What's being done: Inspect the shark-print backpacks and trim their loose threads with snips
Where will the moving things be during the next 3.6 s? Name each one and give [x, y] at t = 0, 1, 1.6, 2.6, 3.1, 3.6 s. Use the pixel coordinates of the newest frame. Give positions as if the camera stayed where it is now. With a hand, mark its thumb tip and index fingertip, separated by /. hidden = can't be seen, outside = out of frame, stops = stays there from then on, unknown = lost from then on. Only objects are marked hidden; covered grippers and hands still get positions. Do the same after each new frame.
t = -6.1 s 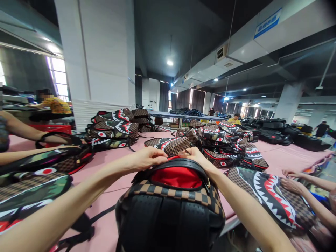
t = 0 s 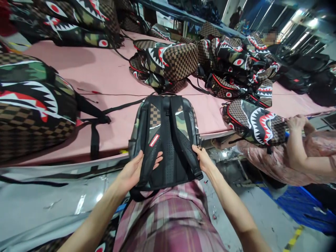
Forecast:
small black thread snips: [200, 146] [196, 148] [193, 149] [188, 149] [186, 149] [214, 152]
left hand: [144, 152]/[157, 151] [178, 145]/[177, 150] [179, 148]/[180, 151] [179, 148]/[180, 151] [180, 148]/[179, 152] [137, 153]/[141, 150]
right hand: [191, 146]/[190, 149] [188, 147]/[190, 153] [188, 149]/[190, 143] [191, 150]/[192, 149] [189, 149]/[190, 150] [207, 152]/[206, 152]

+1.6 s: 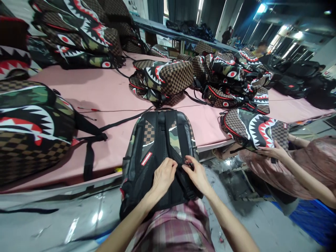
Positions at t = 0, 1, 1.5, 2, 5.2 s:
small black thread snips: [189, 165] [184, 165] [181, 165] [212, 166] [213, 136]
left hand: [174, 165]/[176, 167] [174, 164]/[175, 168] [174, 165]/[175, 168] [129, 173]/[134, 169] unknown
right hand: [183, 165]/[185, 158] [187, 166]/[188, 165] [184, 164]/[186, 166] [204, 167]/[203, 166] [209, 135]/[206, 136]

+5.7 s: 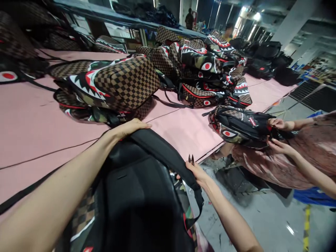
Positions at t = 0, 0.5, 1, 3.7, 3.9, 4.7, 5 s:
shark-print backpack with black padded back: [142, 196] [135, 200] [134, 195] [132, 222] [130, 233] [124, 213] [118, 218]
small black thread snips: [191, 160] [191, 162] [159, 148] [213, 186] [213, 196] [184, 233] [186, 231]
left hand: [152, 127]/[143, 133] [156, 129]/[145, 133] [158, 133]/[144, 134] [146, 135]/[144, 131] [124, 186]/[106, 166] [47, 167]/[60, 165] [55, 162]/[63, 153]
right hand: [187, 161]/[179, 170] [183, 162]/[181, 163] [162, 149]/[163, 146] [203, 192]/[206, 194] [203, 202]/[207, 207] [178, 246]/[173, 250] [179, 244]/[175, 251]

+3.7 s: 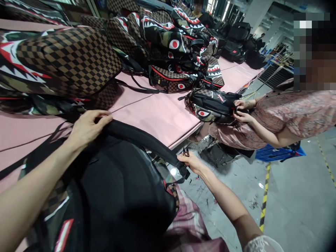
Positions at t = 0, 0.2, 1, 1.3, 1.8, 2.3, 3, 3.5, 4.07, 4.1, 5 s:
shark-print backpack with black padded back: [108, 193] [105, 198] [99, 191] [92, 195] [104, 185] [98, 180] [97, 182] [97, 182] [97, 194] [97, 195] [112, 197]
small black thread snips: [186, 153] [184, 159] [165, 193] [165, 191] [134, 143] [60, 125] [61, 126] [62, 124] [92, 120] [101, 122] [104, 153]
left hand: [108, 116]/[106, 115] [90, 164]/[61, 150] outside outside [41, 139]/[56, 137] [44, 137]/[55, 138] [42, 138]/[54, 140] [39, 135]/[47, 139] outside outside outside/[18, 151]
right hand: [177, 158]/[181, 161] [175, 164]/[181, 168] [161, 203]/[156, 207] [161, 200]/[158, 206] [117, 145]/[123, 151] [66, 128]/[71, 126] [63, 130]/[69, 129] [65, 130]/[70, 130] [84, 123]/[83, 119] [91, 123]/[92, 120] [82, 237]/[90, 221]

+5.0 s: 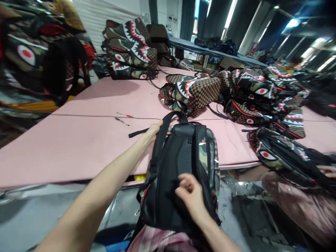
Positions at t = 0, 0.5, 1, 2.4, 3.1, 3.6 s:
shark-print backpack with black padded back: [181, 175] [182, 180] [180, 196] [185, 191] stops
small black thread snips: [197, 145] [192, 156] [185, 165] [194, 171] [194, 170] hidden
left hand: [163, 121]/[169, 125] [187, 137]/[185, 141] [183, 151]/[172, 156] [184, 156]/[184, 159] [188, 160]/[185, 161] [186, 157]/[182, 158]
right hand: [180, 185]/[182, 179] [198, 154]/[193, 156] [187, 163]/[188, 163] [195, 167]/[194, 167] [196, 166]/[194, 165] unknown

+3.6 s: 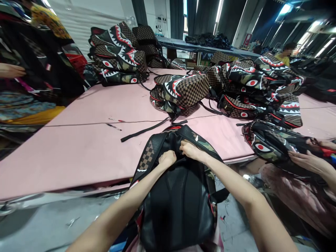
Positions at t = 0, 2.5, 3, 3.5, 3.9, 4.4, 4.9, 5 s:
shark-print backpack with black padded back: [177, 188] [171, 187] [173, 186] [172, 190] [173, 189] [172, 189] stops
small black thread snips: hidden [190, 198] [193, 197] [188, 184] [189, 183] [190, 181] [191, 185] [190, 185]
left hand: [178, 156]/[174, 157] [165, 224]/[178, 214] [169, 224]/[180, 212] [179, 200]/[183, 191] [181, 198]/[184, 198] [179, 191]/[178, 198] [168, 181]/[170, 190] [167, 179]/[169, 189]

